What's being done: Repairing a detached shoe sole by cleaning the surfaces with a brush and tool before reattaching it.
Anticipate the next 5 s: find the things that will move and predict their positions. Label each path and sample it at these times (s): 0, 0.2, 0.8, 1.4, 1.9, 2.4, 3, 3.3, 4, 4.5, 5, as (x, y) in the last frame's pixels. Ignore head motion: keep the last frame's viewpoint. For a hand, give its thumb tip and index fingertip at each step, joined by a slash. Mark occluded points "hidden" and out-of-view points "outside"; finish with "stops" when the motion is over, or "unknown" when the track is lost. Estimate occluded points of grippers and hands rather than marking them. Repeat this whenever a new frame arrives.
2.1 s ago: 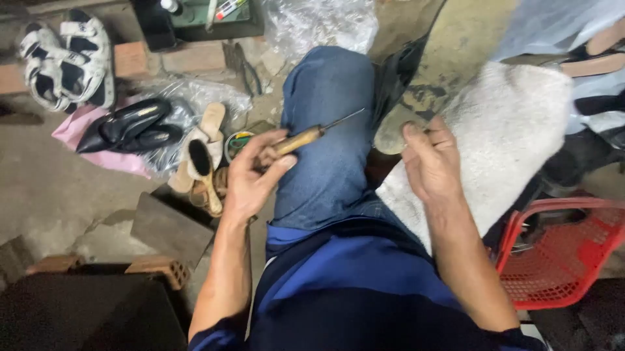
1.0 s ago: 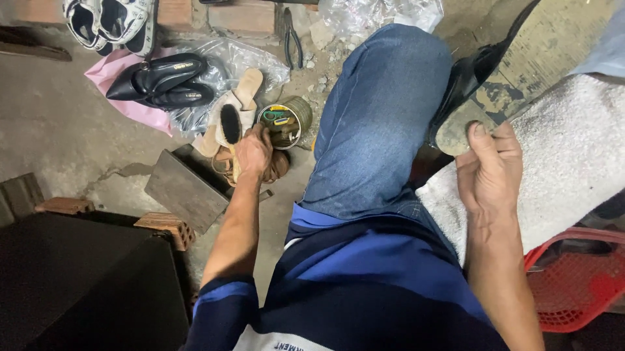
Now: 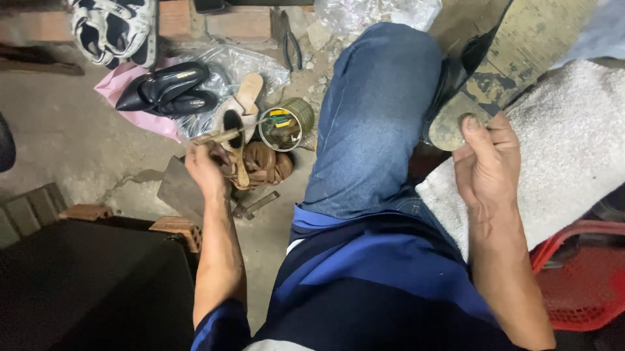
black leather boot with worn tan sole: (506, 66) (505, 61) (567, 68) (589, 106) (499, 84) (507, 85) (500, 80) (498, 80) (490, 76) (495, 79) (496, 79)
wooden-handled grooving tool: (229, 135) (227, 128) (339, 129) (356, 124) (394, 146) (404, 146) (401, 140) (403, 135) (408, 135) (412, 131) (426, 116)
left hand: (207, 147)/(210, 145) (204, 140)/(209, 133) (313, 146)/(314, 127) (358, 133)/(361, 97) (378, 174)/(396, 152) (389, 171)/(406, 150) (383, 166)/(405, 147) (383, 160)/(404, 142) (388, 160)/(408, 142) (394, 157)/(413, 139) (407, 142)/(429, 121)
right hand: (464, 121)/(472, 92) (460, 121)/(475, 106) (487, 126)/(502, 105) (493, 146)/(504, 121) (439, 128)/(436, 114) (436, 136)/(443, 111) (442, 130)/(447, 101) (443, 123)/(449, 93) stops

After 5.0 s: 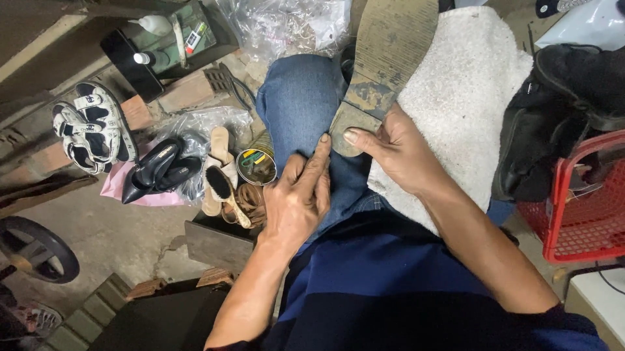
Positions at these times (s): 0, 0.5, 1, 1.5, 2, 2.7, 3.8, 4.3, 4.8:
black leather boot with worn tan sole: (383, 70) (385, 67) (391, 62) (482, 22) (542, 75) (525, 187) (413, 119) (367, 146) (360, 149)
wooden-handled grooving tool: (326, 135) (333, 126) (339, 138) (318, 199) (358, 204) (329, 173) (342, 169) (301, 148) (323, 148)
left hand: (321, 164)/(330, 139) (327, 156)/(337, 133) (332, 168)/(342, 141) (370, 194)/(346, 162) (423, 210)/(358, 126) (383, 195)/(354, 140) (417, 153)/(402, 126) (305, 162)/(299, 125) (327, 178)/(326, 152)
right hand: (352, 130)/(351, 98) (351, 128)/(352, 98) (358, 132)/(353, 104) (407, 127)/(400, 75) (452, 160)/(464, 122) (472, 162)/(468, 136) (399, 149)/(414, 147) (375, 113)/(370, 91) (354, 118)/(366, 90)

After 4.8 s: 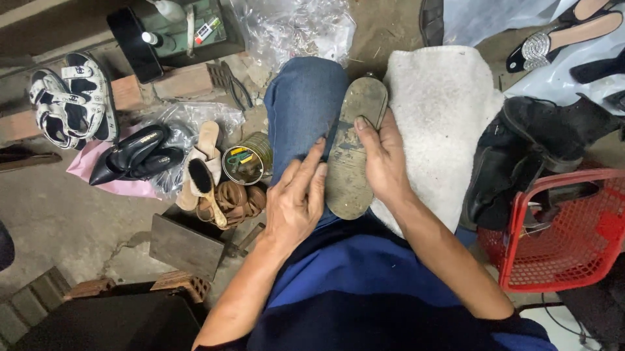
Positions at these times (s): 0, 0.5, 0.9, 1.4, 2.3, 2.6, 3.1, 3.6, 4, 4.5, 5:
black leather boot with worn tan sole: (353, 148) (357, 149) (360, 149) (361, 148) (362, 143) (363, 142) (363, 140) (362, 141) (360, 156) (342, 171) (344, 168)
wooden-handled grooving tool: (323, 138) (322, 127) (335, 137) (339, 139) (342, 129) (347, 116) (345, 112) (348, 100) (328, 126) (307, 143) (309, 136)
left hand: (322, 168)/(325, 143) (320, 155)/(321, 130) (330, 166)/(337, 143) (331, 169)/(341, 144) (335, 162)/(345, 134) (338, 148)/(348, 119) (338, 148)/(348, 119) (335, 132)/(350, 106) (318, 164)/(333, 134) (305, 172)/(310, 149) (304, 161)/(311, 141)
right hand: (354, 116)/(365, 97) (362, 119)/(367, 98) (364, 118)/(367, 98) (367, 120)/(364, 103) (369, 113)/(361, 104) (367, 115)/(360, 105) (364, 109)/(357, 101) (366, 108)/(357, 100) (357, 131)/(348, 122) (328, 136)/(332, 136) (328, 130)/(332, 136)

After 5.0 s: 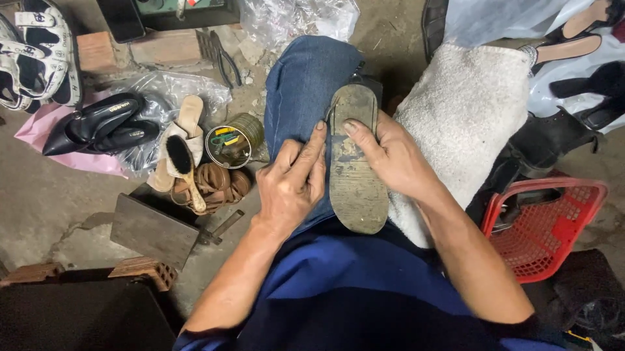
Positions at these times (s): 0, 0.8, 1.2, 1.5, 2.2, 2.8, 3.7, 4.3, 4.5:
black leather boot with worn tan sole: (356, 158) (364, 160) (356, 173) (361, 179) (366, 173) (372, 165) (384, 133) (403, 120) (398, 105)
wooden-handled grooving tool: (323, 121) (319, 119) (299, 159) (299, 148) (275, 159) (274, 149) (279, 162) (299, 153) (296, 155)
left hand: (315, 147)/(326, 126) (301, 146)/(318, 132) (289, 184)/(301, 165) (282, 173)/(300, 157) (279, 162)/(300, 145) (277, 153)/(302, 137) (287, 168)/(299, 145) (302, 163)/(317, 138) (300, 164)/(310, 139)
right hand: (347, 116)/(345, 124) (352, 127)/(344, 130) (334, 151)/(330, 154) (330, 145)/(330, 148) (333, 137)/(337, 135) (332, 131)/(337, 127) (354, 141)/(377, 115) (351, 129)/(336, 145) (342, 123)/(337, 149)

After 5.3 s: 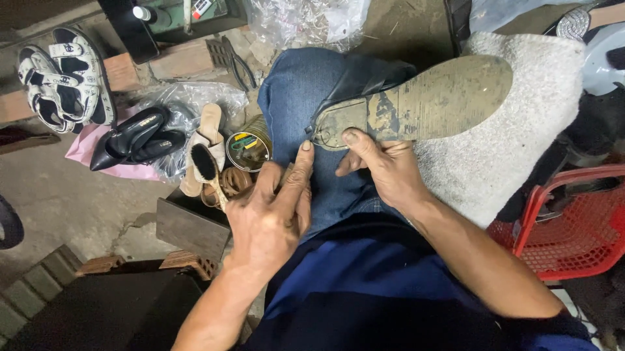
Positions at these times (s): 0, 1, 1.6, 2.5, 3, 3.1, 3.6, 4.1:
black leather boot with worn tan sole: (410, 103) (416, 100) (519, 103) (463, 96) (462, 97) (442, 90) (425, 103) (411, 88)
wooden-handled grooving tool: (291, 172) (292, 153) (341, 174) (325, 158) (359, 183) (353, 175) (350, 152) (327, 155)
left hand: (300, 172)/(314, 148) (281, 172)/(306, 145) (380, 193)/(366, 141) (363, 161)/(360, 157) (404, 192)/(386, 133) (402, 186)/(380, 126) (376, 168)/(373, 135) (368, 170)/(352, 123)
right hand: (344, 132)/(347, 167) (352, 143)/(345, 154) (421, 197)/(413, 156) (416, 184)/(419, 148) (398, 185)/(410, 155) (393, 183)/(411, 163) (387, 194)/(421, 147) (453, 184)/(469, 155)

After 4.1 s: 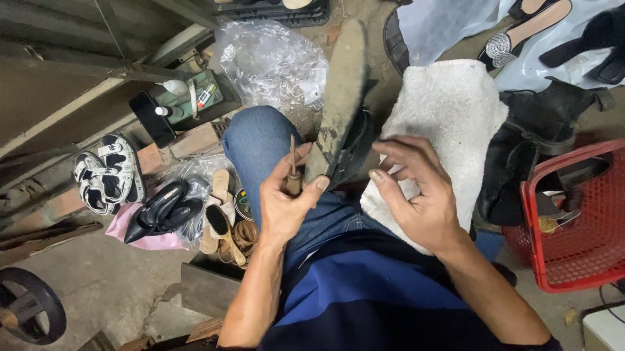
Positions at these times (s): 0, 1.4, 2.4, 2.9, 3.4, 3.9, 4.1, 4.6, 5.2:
black leather boot with worn tan sole: (344, 112) (364, 165) (337, 154) stops
wooden-handled grooving tool: (293, 175) (300, 154) (305, 162) (306, 162) (307, 163) (310, 153) (311, 143) (304, 159) (309, 156)
left hand: (328, 180)/(309, 148) (305, 176)/(310, 153) (308, 186)/(310, 161) (306, 185)/(310, 164) (308, 188)/(312, 166) (309, 179)/(313, 156) (310, 168)/(314, 147) (305, 182)/(310, 162) (310, 183)/(314, 164)
right hand: (378, 169)/(378, 143) (362, 152)/(356, 144) (340, 144)/(334, 134) (334, 142)/(327, 133) (331, 137)/(322, 131) (329, 137)/(322, 134) (332, 139)/(326, 135) stops

